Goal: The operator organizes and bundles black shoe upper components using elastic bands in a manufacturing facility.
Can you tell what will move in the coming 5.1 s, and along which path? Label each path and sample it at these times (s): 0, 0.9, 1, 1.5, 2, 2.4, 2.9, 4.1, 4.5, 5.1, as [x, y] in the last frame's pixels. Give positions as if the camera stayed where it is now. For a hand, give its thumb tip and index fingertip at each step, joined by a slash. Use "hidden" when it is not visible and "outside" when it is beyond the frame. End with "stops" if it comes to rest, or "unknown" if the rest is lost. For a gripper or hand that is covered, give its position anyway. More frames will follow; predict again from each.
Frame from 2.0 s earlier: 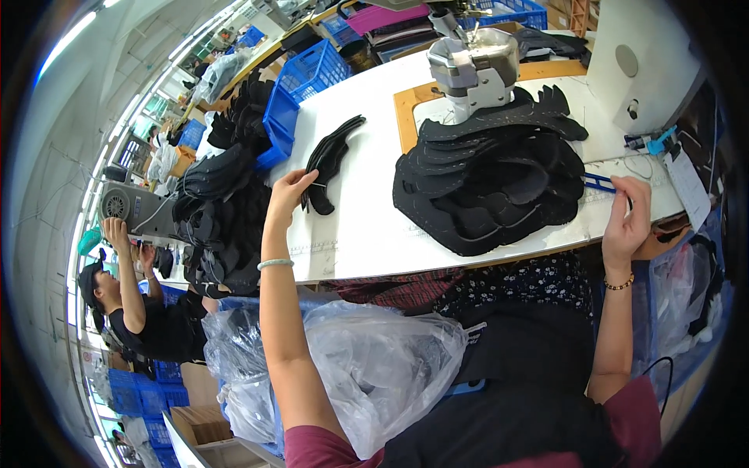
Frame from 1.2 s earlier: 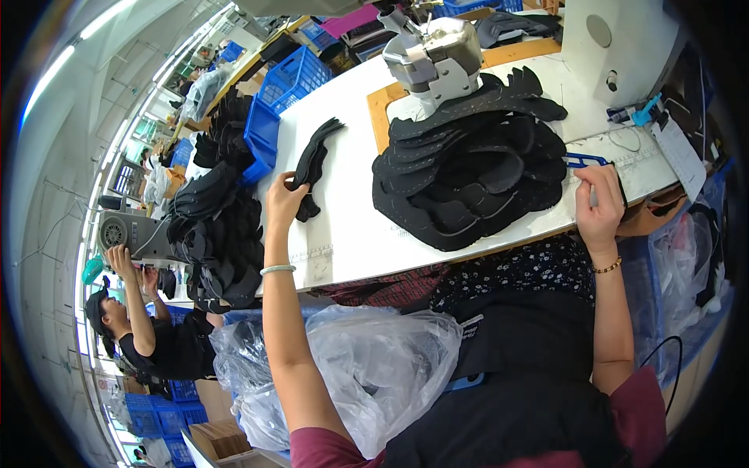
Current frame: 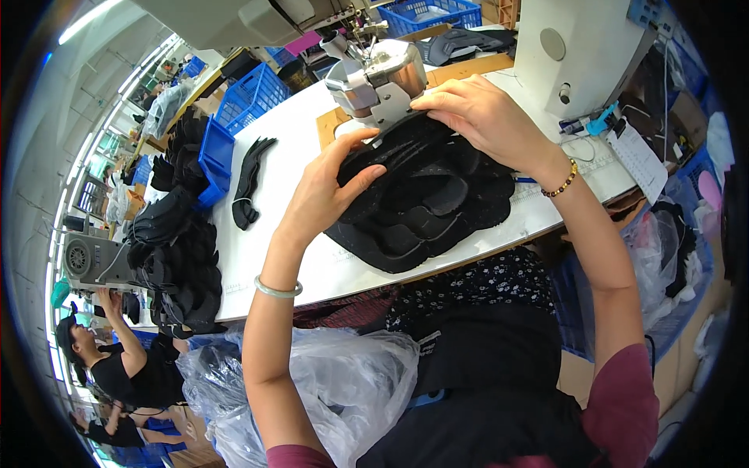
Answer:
large stack of stitched black shoe uppers: [421, 190] [425, 187] [423, 188] [425, 193] [424, 194] [420, 194] [419, 198] [420, 204] stops
left hand: [380, 169]/[373, 133] [375, 160]/[371, 130] [371, 156]/[371, 132] [374, 161]/[370, 134] [387, 177]/[374, 129] [376, 174]/[377, 127] [387, 176]/[379, 129] [263, 251]/[267, 223] [266, 257]/[263, 217] [277, 252]/[277, 257]
right hand: [439, 119]/[425, 105] [440, 119]/[422, 94] [436, 136]/[419, 101] [422, 137]/[410, 106] [419, 136]/[411, 107] [427, 162]/[405, 109] [430, 141]/[397, 118] [423, 160]/[421, 151] stops

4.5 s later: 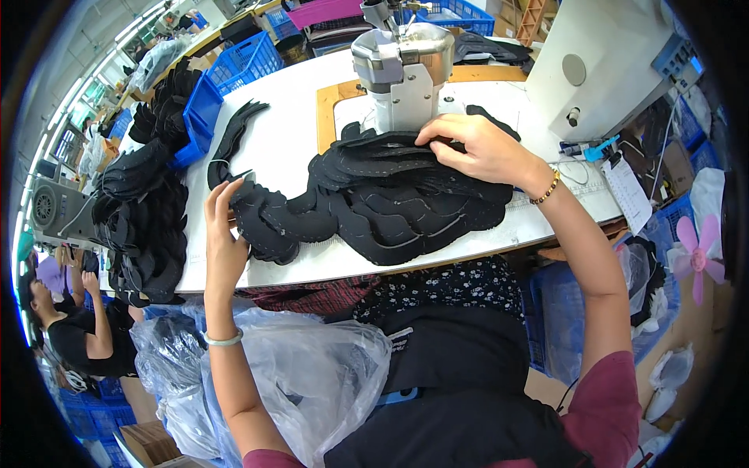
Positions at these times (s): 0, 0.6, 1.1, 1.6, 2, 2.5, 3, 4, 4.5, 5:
large stack of stitched black shoe uppers: [412, 193] [409, 195] [402, 194] [399, 192] [398, 190] [397, 189] [406, 183] [583, 117] [593, 131] [601, 135]
left hand: [240, 228]/[244, 183] [253, 223]/[252, 229] [269, 220]/[262, 223] [270, 220]/[261, 223] [271, 220]/[260, 221] [259, 223]/[246, 221] [373, 256]/[398, 217] [394, 214]/[421, 161] [403, 209]/[420, 178] [396, 209]/[391, 203]
right hand: [432, 153]/[427, 141] [427, 152]/[423, 141] [429, 162]/[423, 143] [428, 170]/[420, 150] [433, 160]/[422, 146] [438, 162]/[430, 156] [445, 167]/[425, 155] [595, 167]/[621, 130] [599, 183]/[626, 150] [603, 191]/[630, 156]

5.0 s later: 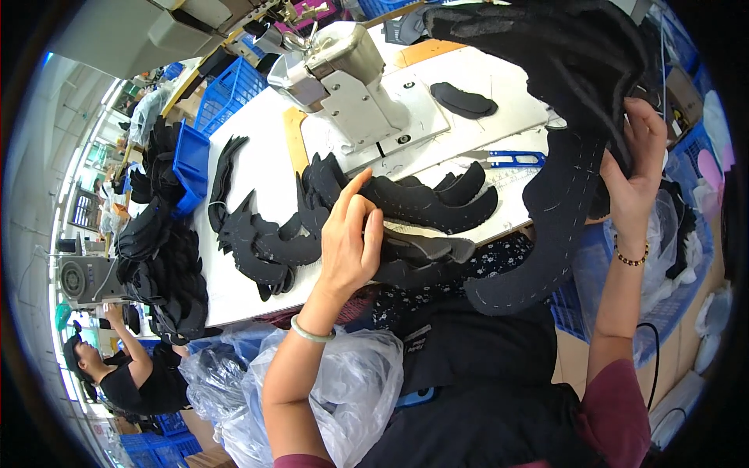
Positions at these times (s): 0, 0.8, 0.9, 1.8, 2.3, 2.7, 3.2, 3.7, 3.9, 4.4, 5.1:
large stack of stitched black shoe uppers: [573, 82] [568, 82] [572, 85] [327, 177] [354, 190] [354, 190] [292, 218] [311, 239] [197, 321] stops
small stack of stitched black shoe uppers: [255, 248] [255, 248] [255, 248] [255, 248] [255, 248] [246, 245] [299, 150] hidden hidden hidden hidden
large translucent plastic bag: [342, 392] [342, 392] [342, 392] [342, 392] [342, 392] [342, 392] [342, 392] [342, 392] [344, 406] [305, 409] [274, 396]
left hand: [374, 218]/[368, 213] [372, 219]/[375, 191] [370, 218]/[373, 198] [395, 215]/[388, 192] [218, 251]/[243, 277] [243, 253]/[262, 247] [340, 191]/[362, 193] [277, 376]/[244, 356] [271, 405]/[259, 390] [210, 437]/[191, 415] [138, 277]/[150, 299]
right hand: [598, 147]/[621, 98] [600, 158]/[622, 108] [601, 160]/[623, 110] [396, 187]/[356, 167] [341, 241]/[303, 226] [262, 289]/[250, 242] [422, 153]/[333, 163] [431, 176]/[350, 156] [361, 382]/[331, 385] [378, 405]/[371, 404] [129, 255]/[107, 219]

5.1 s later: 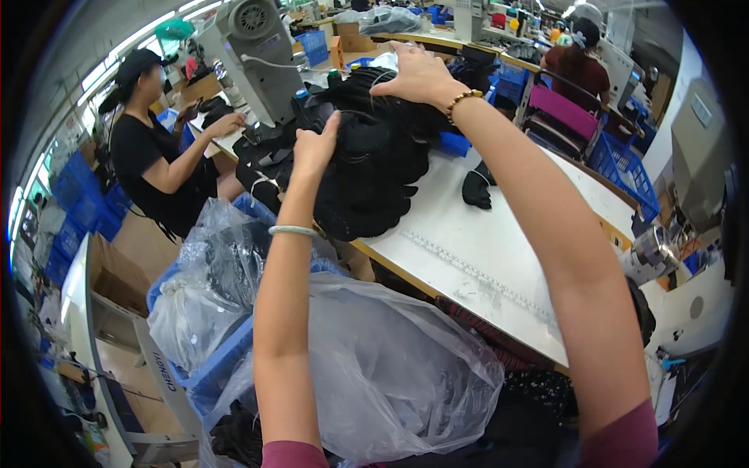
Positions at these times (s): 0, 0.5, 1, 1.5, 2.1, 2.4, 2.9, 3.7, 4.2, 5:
large translucent plastic bag: [380, 369] [380, 369] [380, 369] [380, 369] [380, 369] [377, 371] [362, 375] [394, 393] [358, 363] [366, 365]
thick banded bundle of black shoe uppers: [398, 94] [398, 85] [555, 129] [435, 400] [415, 415] hidden hidden hidden hidden hidden
thick banded bundle of black shoe uppers: [351, 138] [351, 134] [307, 137] [302, 331] [360, 390] [372, 389] [356, 391] [366, 387] [393, 388] [393, 388]
left hand: [343, 113]/[303, 134] [350, 110]/[298, 116] [265, 140]/[270, 133] [259, 284]/[280, 284] [324, 380]/[322, 371] [316, 377]/[298, 350] [320, 381]/[309, 378] [331, 381]/[324, 370] [218, 345]/[221, 353] [302, 353]/[302, 364]
right hand: [379, 93]/[398, 46] [396, 94]/[413, 52] [580, 134]/[590, 101] [462, 397]/[447, 369] [415, 379]/[426, 365] [432, 362]/[436, 354] [464, 368]/[451, 357] [461, 362]/[448, 351] [480, 315]/[474, 311] [421, 385]/[422, 365]

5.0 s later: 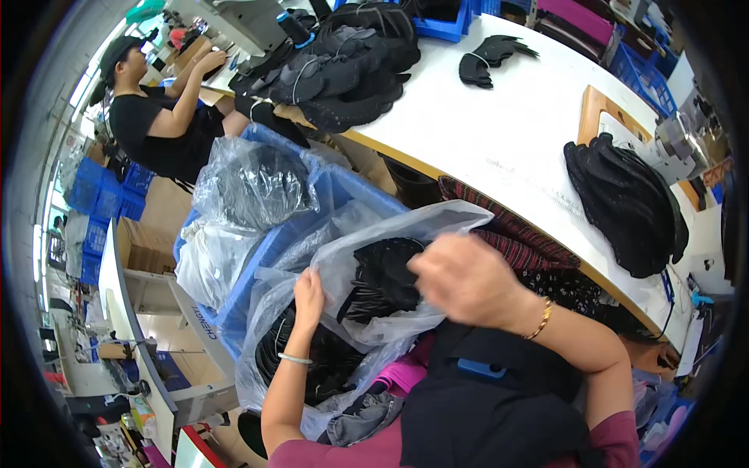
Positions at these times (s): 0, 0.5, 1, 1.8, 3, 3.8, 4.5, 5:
large translucent plastic bag: [374, 269] [350, 279] [363, 256] [363, 256] [363, 256] [357, 257] [344, 278] [353, 249]
thick banded bundle of black shoe uppers: [331, 84] [331, 84] [331, 84] [309, 107] [376, 317] hidden hidden hidden
thick banded bundle of black shoe uppers: [377, 32] [377, 32] [377, 32] [375, 62] [529, 261] [410, 319] [387, 286] [332, 258]
left hand: [318, 268]/[320, 280] [184, 213]/[189, 222] [277, 85]/[296, 104] [291, 110]/[317, 110] [329, 293]/[367, 283] [315, 262]/[314, 259] [254, 244]/[256, 243] [183, 222]/[190, 219]
right hand: [427, 284]/[424, 258] [523, 327]/[520, 317] [345, 27]/[363, 24] [327, 69]/[368, 50] [598, 386]/[579, 387] [406, 295]/[405, 284] [418, 236]/[410, 227] [470, 126]/[509, 155]

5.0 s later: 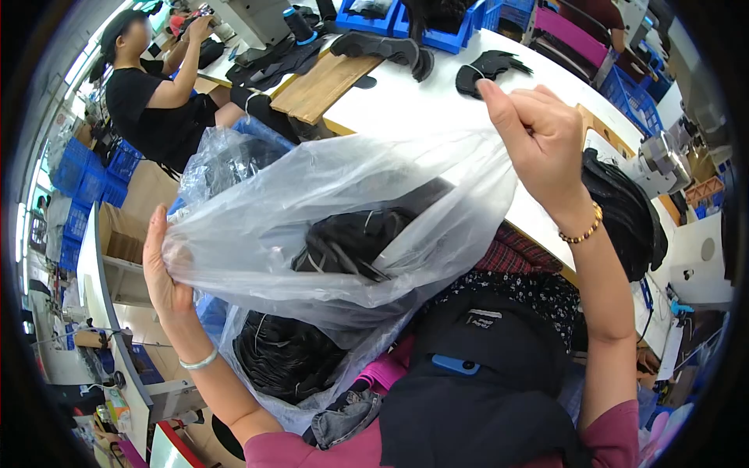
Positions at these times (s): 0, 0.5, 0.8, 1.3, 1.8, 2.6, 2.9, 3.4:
large translucent plastic bag: [345, 234] [327, 228] [310, 222] [304, 238] [356, 256] [362, 249] [349, 247] [512, 207]
thin banded bundle of curved black pieces: [383, 48] [383, 48] [374, 54] [328, 57] [416, 188] [330, 284] hidden hidden
left hand: [167, 209]/[174, 206] [163, 220]/[174, 215] [242, 284]/[228, 240] [209, 234]/[225, 226] [233, 292]/[230, 225] [206, 244]/[192, 243] [152, 223]/[148, 228] [458, 94]/[464, 77]
right hand: [459, 126]/[493, 156] [402, 35]/[416, 19] [398, 85]/[407, 53] [430, 147]/[432, 102] [472, 224]/[466, 190] [365, 321]/[339, 302] [348, 287]/[342, 266] [453, 329]/[431, 303]

